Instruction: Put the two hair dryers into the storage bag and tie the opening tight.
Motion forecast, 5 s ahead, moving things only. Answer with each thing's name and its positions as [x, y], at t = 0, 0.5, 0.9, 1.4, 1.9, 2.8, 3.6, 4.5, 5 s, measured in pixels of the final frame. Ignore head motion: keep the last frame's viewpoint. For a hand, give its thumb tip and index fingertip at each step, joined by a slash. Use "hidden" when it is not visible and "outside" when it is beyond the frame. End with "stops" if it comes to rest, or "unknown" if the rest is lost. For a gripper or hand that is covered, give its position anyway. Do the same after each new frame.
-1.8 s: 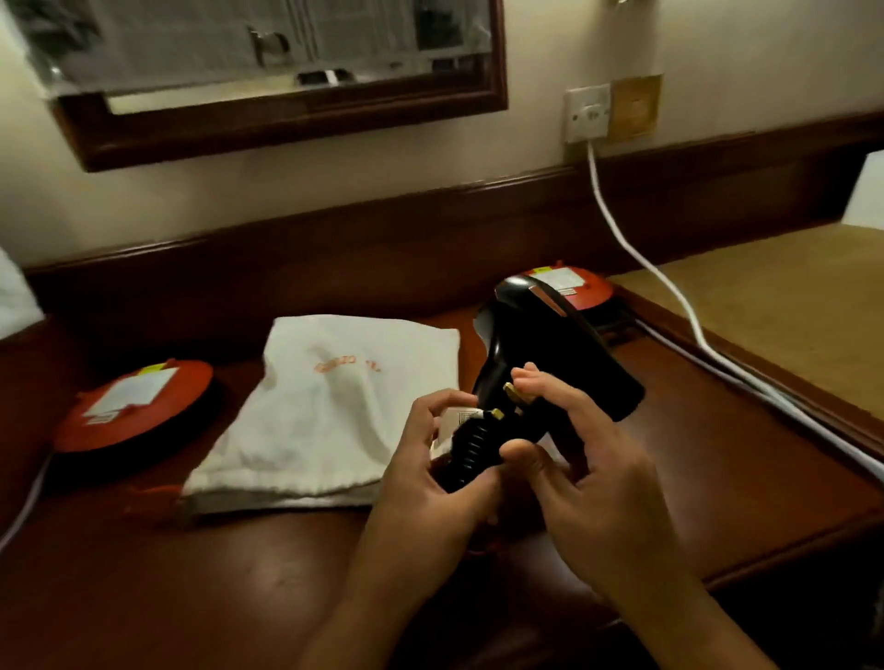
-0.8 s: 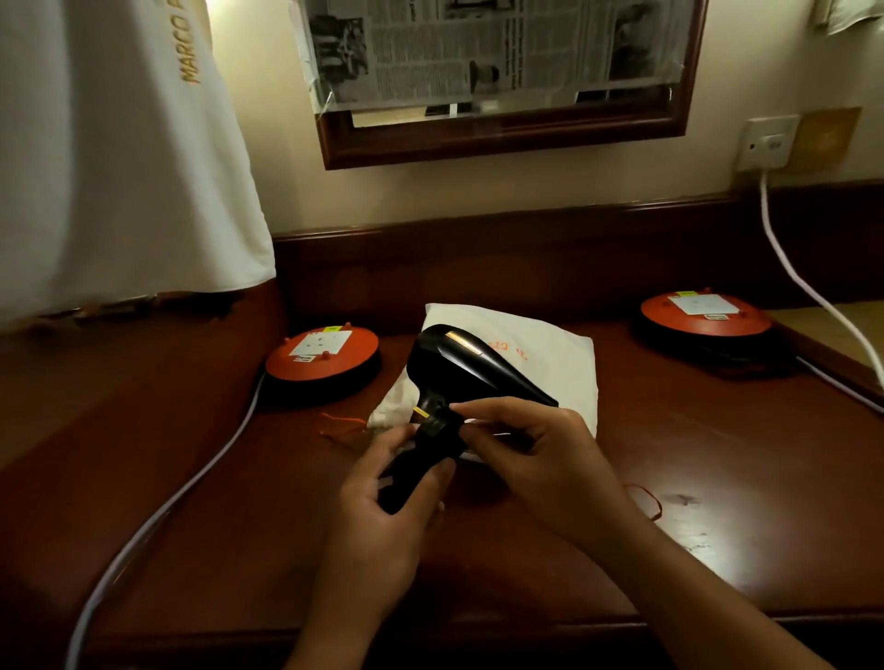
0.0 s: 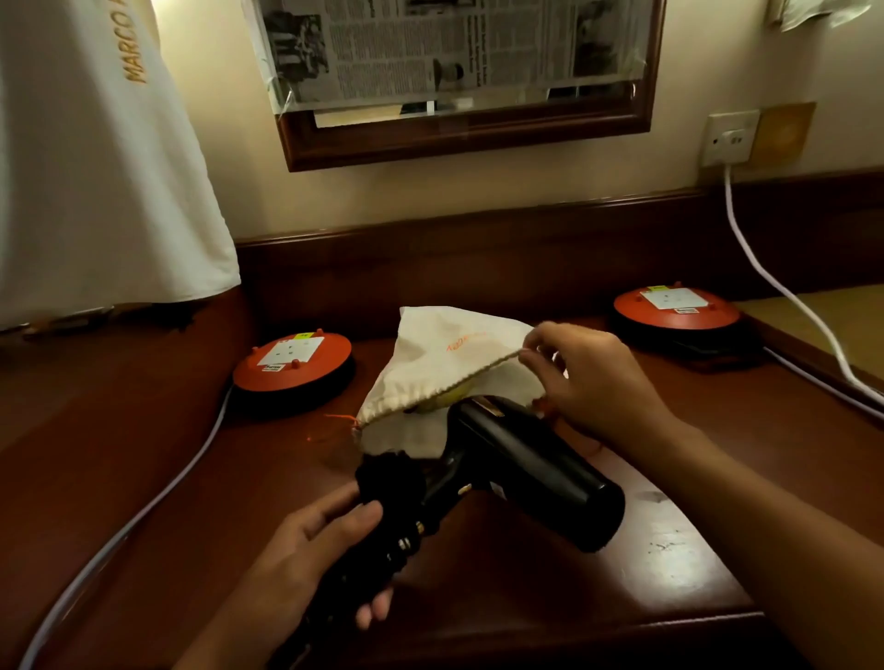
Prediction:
black hair dryer: [470, 463] [425, 368] [510, 320] [506, 313] hidden hidden hidden hidden hidden
white drawstring storage bag: [445, 362] [476, 389] [471, 323] [472, 320] [505, 360] [498, 360] [508, 362] [502, 361] [491, 347]
left hand: [391, 513]/[411, 489] [420, 422]/[404, 393] [506, 395]/[517, 347] [519, 363]/[519, 340] [551, 414]/[550, 394] [447, 414]/[440, 415] [332, 423]/[321, 449] [471, 327]/[452, 324] [469, 335]/[463, 316]
right hand: [518, 356]/[523, 352] [549, 358]/[515, 314] [571, 305]/[538, 255] [552, 329]/[520, 280] [598, 418]/[570, 393] [516, 429]/[540, 423] [682, 439]/[697, 443] [537, 337]/[565, 318] [517, 341]/[533, 313]

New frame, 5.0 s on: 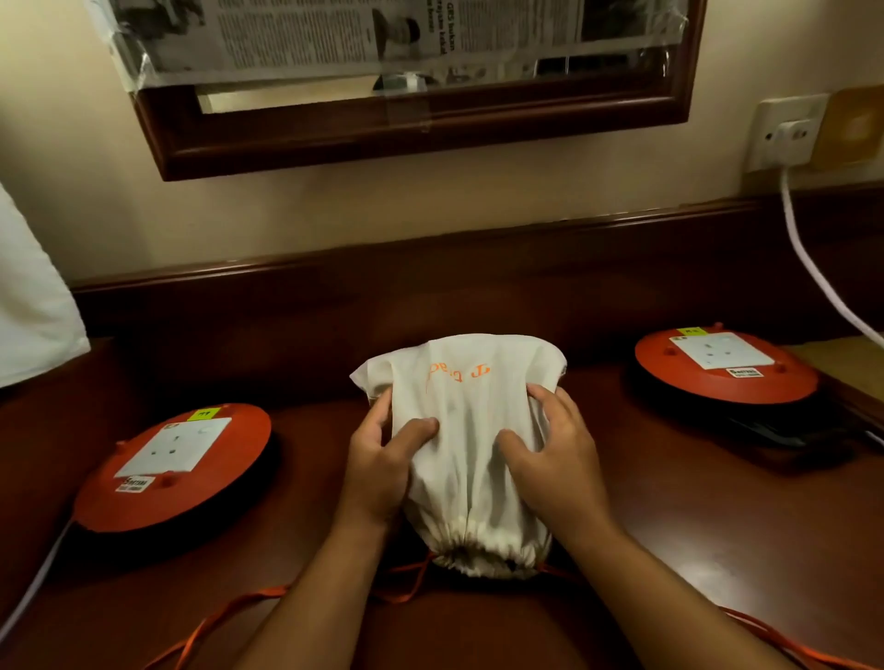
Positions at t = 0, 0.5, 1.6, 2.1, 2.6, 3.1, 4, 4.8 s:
white drawstring storage bag: [470, 439] [472, 425] [478, 402] [496, 427] [497, 452] [495, 456] [483, 442] [490, 434]
left hand: [436, 424]/[428, 391] [448, 413]/[429, 400] [431, 421]/[425, 404] [485, 565]/[465, 556] [427, 543]/[422, 556] [446, 543]/[441, 522] [538, 553]/[530, 520] [528, 547]/[521, 529]
right hand: [508, 429]/[530, 382] [500, 422]/[545, 392] [508, 402]/[534, 366] [552, 530]/[552, 517] [571, 520]/[589, 522] [537, 540]/[558, 504] [544, 521]/[552, 531] [543, 562]/[558, 531]

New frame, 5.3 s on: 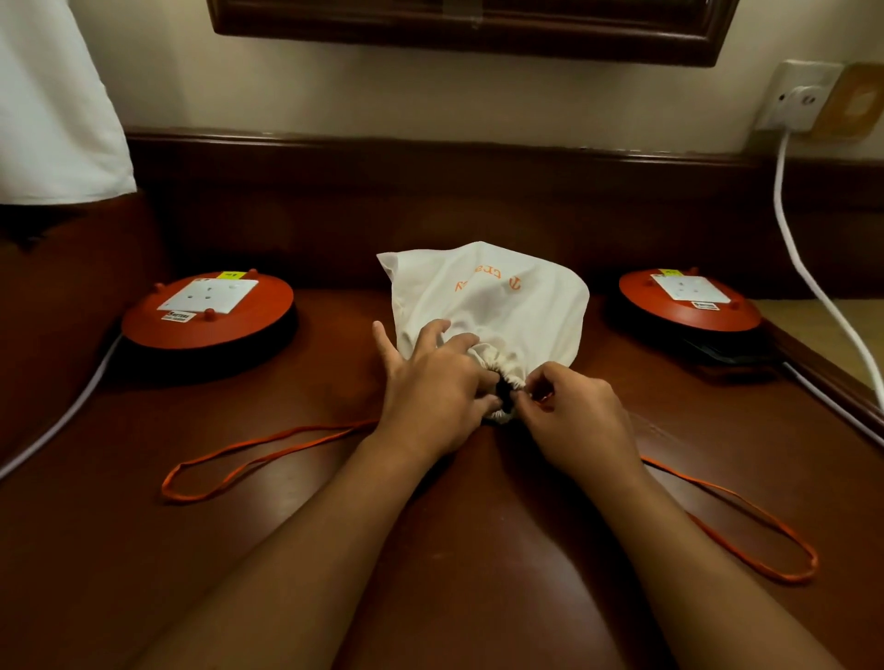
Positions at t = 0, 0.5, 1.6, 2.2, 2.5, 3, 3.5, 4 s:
white drawstring storage bag: [490, 308] [490, 306] [499, 324] stops
left hand: [507, 396]/[498, 382] [506, 401]/[488, 392] [406, 386]/[397, 393] [363, 386]/[343, 381] [378, 362]/[365, 366] [437, 418]/[430, 389] [440, 402]/[437, 397] [410, 400]/[417, 402]
right hand: [518, 393]/[529, 395] [512, 392]/[526, 387] [578, 388]/[593, 400] [592, 367]/[610, 372] [581, 365]/[602, 370] [525, 400]/[530, 401] [531, 394]/[542, 404] [543, 384]/[555, 393]

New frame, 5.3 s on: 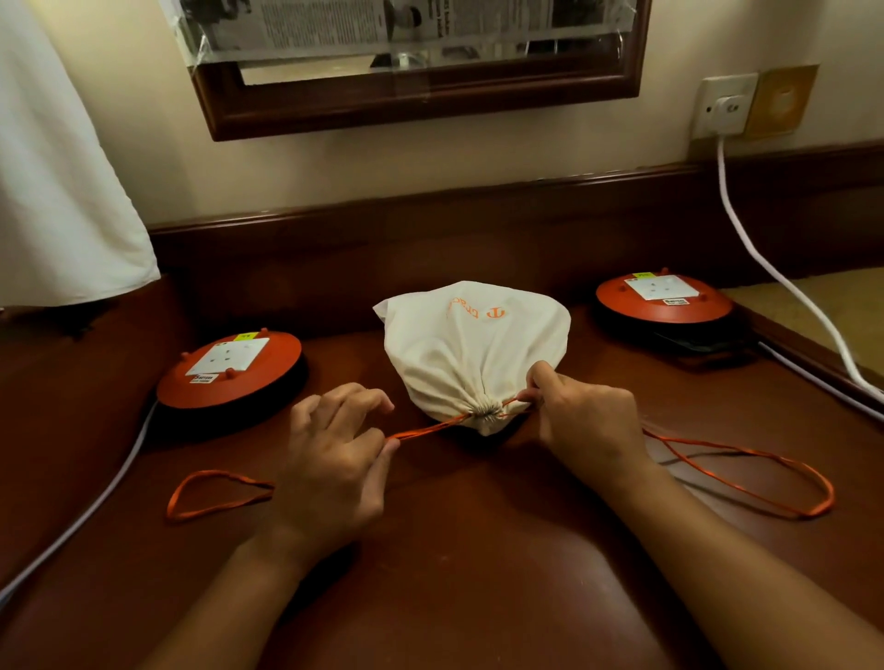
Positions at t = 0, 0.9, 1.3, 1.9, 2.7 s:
left hand: [392, 444]/[376, 458] [459, 397]/[447, 375] [459, 409]/[434, 381] [427, 418]/[423, 438] [479, 503]/[460, 450]
right hand: [531, 387]/[545, 399] [492, 384]/[508, 380] [503, 374]/[519, 366] [517, 387]/[543, 404] [513, 498]/[503, 443]

